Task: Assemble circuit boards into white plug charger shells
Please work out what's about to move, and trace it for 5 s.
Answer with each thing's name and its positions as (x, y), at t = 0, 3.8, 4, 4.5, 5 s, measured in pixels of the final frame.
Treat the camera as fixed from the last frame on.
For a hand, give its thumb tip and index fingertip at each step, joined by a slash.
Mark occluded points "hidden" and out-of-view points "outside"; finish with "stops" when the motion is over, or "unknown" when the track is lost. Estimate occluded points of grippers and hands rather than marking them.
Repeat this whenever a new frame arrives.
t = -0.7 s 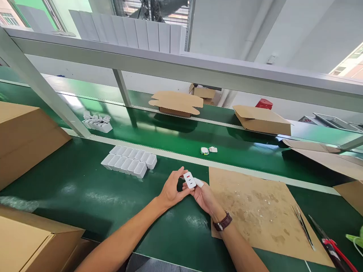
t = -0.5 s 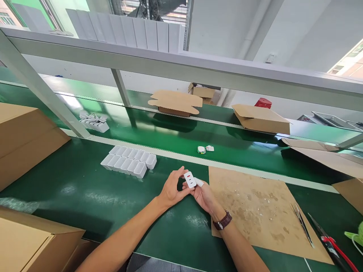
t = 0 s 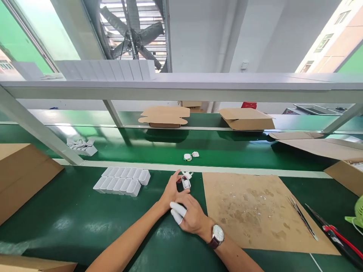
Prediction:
white plug charger with wired cap: (186, 182) (198, 178) stops
white charger shell: (145, 177) (168, 189) (172, 190) (173, 191) (176, 192)
circuit board with white plug cap: (189, 156) (179, 188) stops
left hand: (186, 189)/(181, 170) (173, 200)/(167, 176) (173, 199)/(169, 177) (173, 197)/(173, 178) (176, 198)/(176, 179)
right hand: (176, 209)/(170, 203) (191, 199)/(189, 186) (190, 196)/(187, 184) (189, 199)/(182, 185) (191, 199)/(183, 184)

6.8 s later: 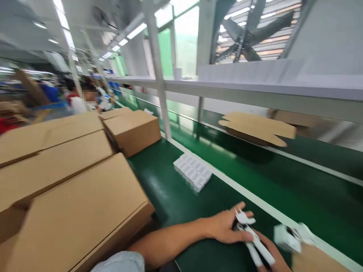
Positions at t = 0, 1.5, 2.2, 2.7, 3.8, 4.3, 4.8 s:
white charger shell: (240, 224) (247, 223) (243, 225) (242, 220) (257, 237) (243, 220) (272, 223)
circuit board with white plug cap: (243, 222) (250, 223) (246, 227) (244, 223) (257, 237) (243, 217) (273, 222)
left hand: (256, 249)/(249, 206) (242, 217)/(244, 211) (244, 220)/(246, 208) (243, 216)/(244, 206) (254, 245)/(255, 217) (245, 228)/(242, 200) (278, 239)/(273, 204)
right hand: (254, 245)/(247, 225) (257, 244)/(249, 229) (254, 247)/(246, 229) (251, 242)/(243, 227) (265, 237)/(247, 228) (294, 255)/(281, 234) (292, 249)/(299, 229)

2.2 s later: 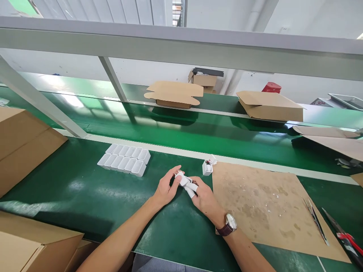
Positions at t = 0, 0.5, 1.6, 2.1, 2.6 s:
white charger shell: (181, 179) (179, 176) (189, 182) (181, 175) (200, 163)
circuit board with white plug cap: (183, 179) (181, 177) (189, 182) (181, 173) (200, 162)
left hand: (179, 176)/(180, 165) (177, 173)/(178, 165) (188, 188)/(182, 170) (184, 180)/(177, 161) (203, 171)/(198, 150)
right hand: (190, 188)/(182, 181) (188, 187)/(181, 180) (192, 179)/(183, 180) (207, 178)/(200, 170) (210, 172)/(212, 158)

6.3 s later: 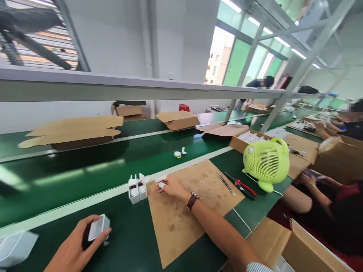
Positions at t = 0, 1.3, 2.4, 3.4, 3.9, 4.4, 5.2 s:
white charger shell: hidden (102, 237) (105, 247) (112, 247) (113, 247) (114, 247) hidden
circuit board with white plug cap: (162, 184) (127, 235) (121, 225) (110, 242) (108, 244) (110, 243) hidden
right hand: (158, 183)/(154, 183) (124, 235)/(122, 229) (132, 228)/(118, 218) (124, 246)/(110, 230) stops

